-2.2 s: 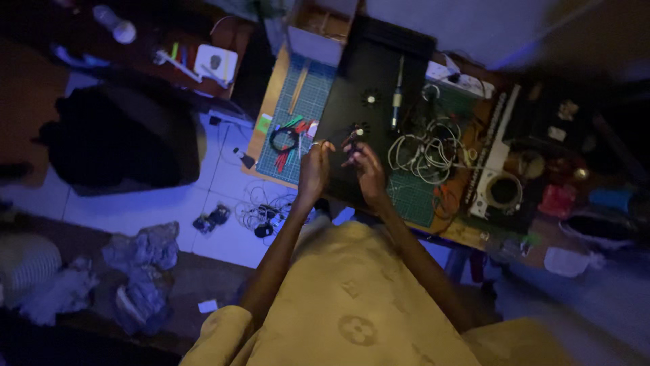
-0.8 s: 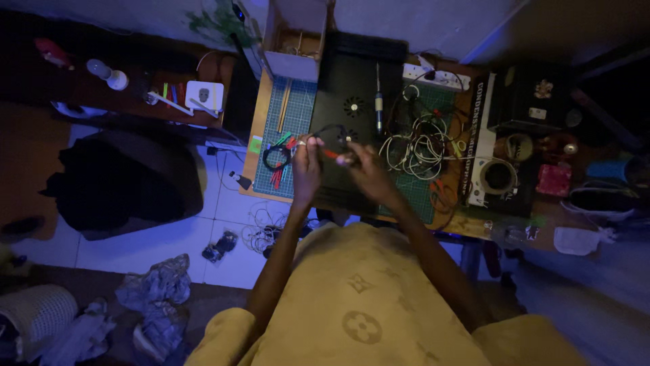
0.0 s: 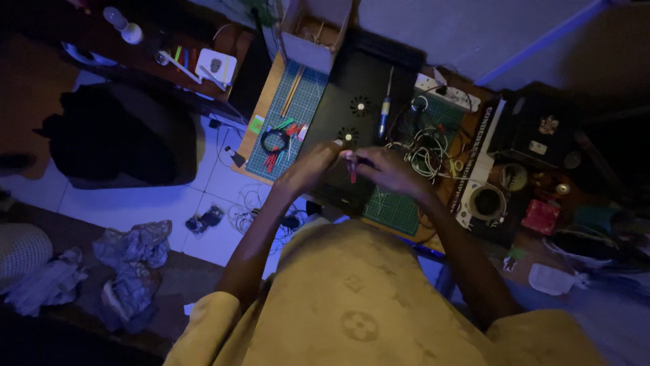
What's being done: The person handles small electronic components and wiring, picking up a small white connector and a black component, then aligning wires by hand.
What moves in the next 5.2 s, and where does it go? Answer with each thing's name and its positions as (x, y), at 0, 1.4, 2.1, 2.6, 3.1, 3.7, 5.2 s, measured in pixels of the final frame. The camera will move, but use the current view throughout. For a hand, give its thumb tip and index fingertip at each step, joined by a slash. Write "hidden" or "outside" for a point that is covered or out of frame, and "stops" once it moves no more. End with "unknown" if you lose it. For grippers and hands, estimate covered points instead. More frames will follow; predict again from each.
black cable with red strap: (350, 163) (344, 152) (319, 160) (325, 159) (327, 163) (332, 157) (336, 154)
left hand: (346, 154)/(347, 152) (338, 152)/(339, 154) (307, 155)/(311, 171) (332, 164)/(318, 163) (333, 168)/(324, 159) (336, 157)/(320, 146) (324, 144)/(325, 139)
right hand: (355, 168)/(352, 159) (380, 140)/(384, 140) (649, 113)/(628, 108) (332, 176)/(343, 152) (339, 174)/(340, 168) (342, 166)/(347, 159) (344, 177)/(344, 174)

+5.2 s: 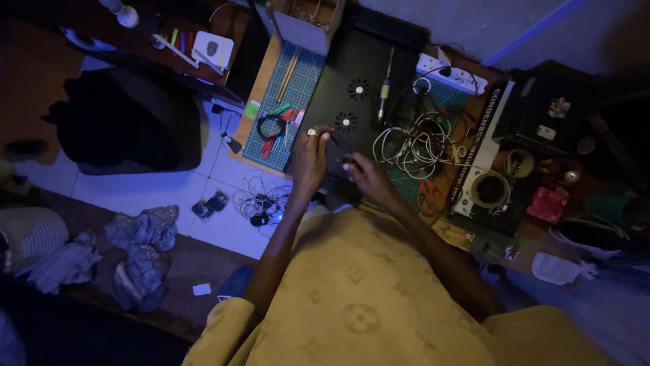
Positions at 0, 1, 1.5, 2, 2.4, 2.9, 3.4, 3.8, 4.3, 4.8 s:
black cable with red strap: (337, 145) (326, 153) (314, 152) (320, 154) (339, 160) (331, 177) (338, 181) (338, 169) (343, 167) (311, 164)
left hand: (325, 135)/(326, 130) (319, 153)/(320, 146) (292, 143)/(299, 152) (301, 151)/(307, 151) (339, 149)/(334, 159) (326, 161)/(320, 171) (336, 162)/(328, 179) (327, 144)/(326, 159) (338, 144)/(337, 157) (295, 145)/(290, 165)
right hand: (345, 169)/(345, 166) (401, 129)/(382, 135) (473, 114)/(470, 122) (336, 161)/(341, 149) (347, 169)/(341, 158) (485, 68)/(470, 58) (407, 107)/(402, 102) (346, 176)/(347, 151) (352, 155)/(345, 141) (541, 88)/(506, 91)

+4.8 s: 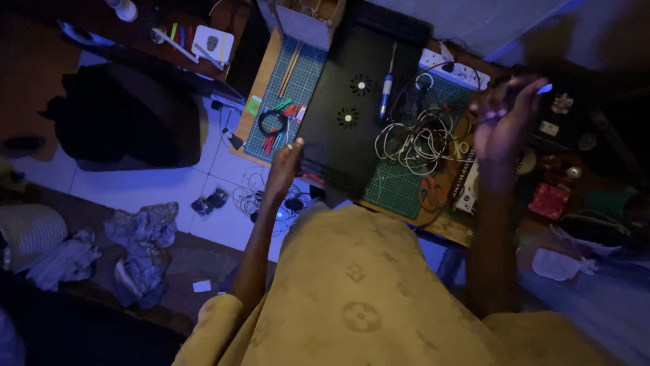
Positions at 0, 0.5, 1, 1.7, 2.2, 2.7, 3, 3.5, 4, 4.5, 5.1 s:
black cable with red strap: (313, 163) (343, 166) (338, 159) (349, 161) (349, 160) (330, 155) (333, 153) (318, 143) (330, 155) (330, 160) (338, 160)
left hand: (297, 143)/(292, 163) (337, 157)/(340, 169) (321, 142)/(329, 155) (325, 139)/(338, 151) (332, 138)/(337, 154) (308, 139)/(316, 154) (307, 141)/(310, 154) (293, 137)/(299, 155) (299, 143)/(310, 154) (321, 149)/(324, 155) (320, 138)/(322, 156)
right hand: (545, 87)/(510, 90) (521, 65)/(500, 73) (424, 104)/(422, 99) (385, 128)/(363, 139) (345, 164)/(354, 156) (430, 111)/(407, 118) (494, 75)/(473, 86) (363, 163)/(352, 166) (345, 164)/(350, 163) (375, 144)/(379, 153) (531, 86)/(486, 101)

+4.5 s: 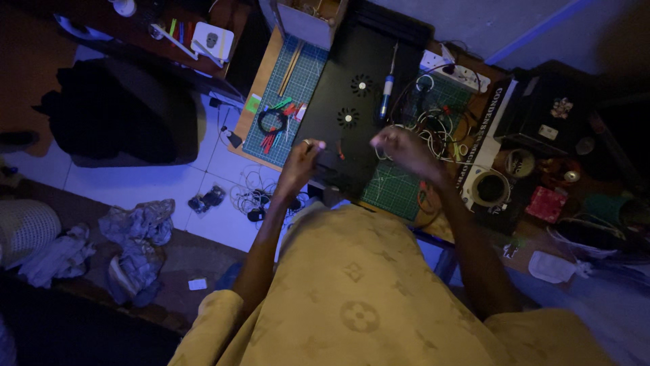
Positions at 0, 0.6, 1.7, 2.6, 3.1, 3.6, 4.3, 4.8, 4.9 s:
black cable with red strap: (331, 156) (339, 156) (362, 162) (349, 158) (345, 152) (349, 147) (348, 142) (330, 135) (335, 140)
left hand: (322, 145)/(324, 150) (321, 133)/(323, 151) (356, 147)/(358, 164) (333, 131)/(339, 145) (322, 130)/(329, 146) (325, 125)/(336, 140) (324, 126)/(339, 138) (299, 129)/(315, 136) (310, 130)/(328, 138)
right hand: (376, 140)/(380, 149) (537, 81)/(490, 97) (455, 112)/(438, 102) (370, 166)/(367, 158) (410, 133)/(406, 127) (359, 156)/(358, 146) (369, 138)/(372, 130) (447, 101)/(446, 100) (451, 93)/(450, 90)

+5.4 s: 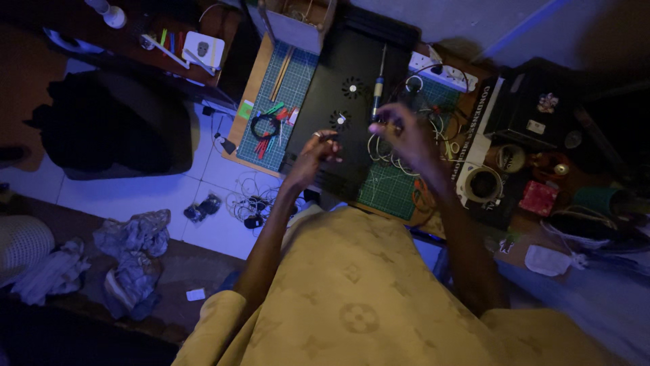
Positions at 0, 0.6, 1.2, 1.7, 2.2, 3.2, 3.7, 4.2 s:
left hand: (330, 141)/(338, 133) (324, 137)/(330, 137) (326, 140)/(328, 138) (326, 150)/(332, 146) (330, 140)/(326, 133) (334, 134)/(335, 148) (334, 131)/(331, 148) (327, 128)/(332, 141)
right hand: (372, 126)/(381, 110) (348, 157)/(350, 153) (347, 148)/(357, 136) (349, 150)/(346, 141) (385, 109)/(389, 101) (354, 157)/(355, 147) (360, 141)/(357, 132) (354, 142)/(354, 132)

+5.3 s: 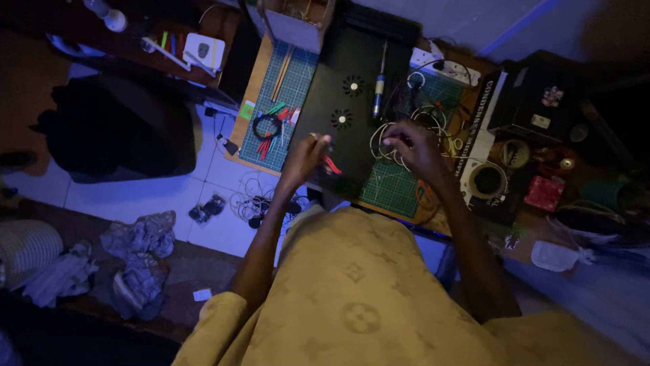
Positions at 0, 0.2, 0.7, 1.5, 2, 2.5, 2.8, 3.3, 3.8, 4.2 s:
black cable with red strap: (332, 155) (335, 151) (333, 144) (336, 144) (326, 144) (324, 139) (326, 135) (340, 143) stops
left hand: (326, 138)/(326, 150) (319, 125)/(325, 141) (326, 126)/(322, 137) (328, 126)/(321, 133) (314, 122)/(317, 136) (300, 131)/(309, 145) (304, 139)/(318, 139) (321, 142)/(338, 141) (325, 130)/(326, 118) (324, 134)/(327, 122)
right hand: (387, 141)/(386, 137) (362, 156)/(360, 149) (349, 142)/(342, 143) (349, 148)/(354, 132) (364, 141)/(363, 137) (343, 139)/(342, 132) (358, 129)/(343, 129) (348, 133)/(353, 120) (344, 140)/(348, 131) (348, 145)/(353, 135)

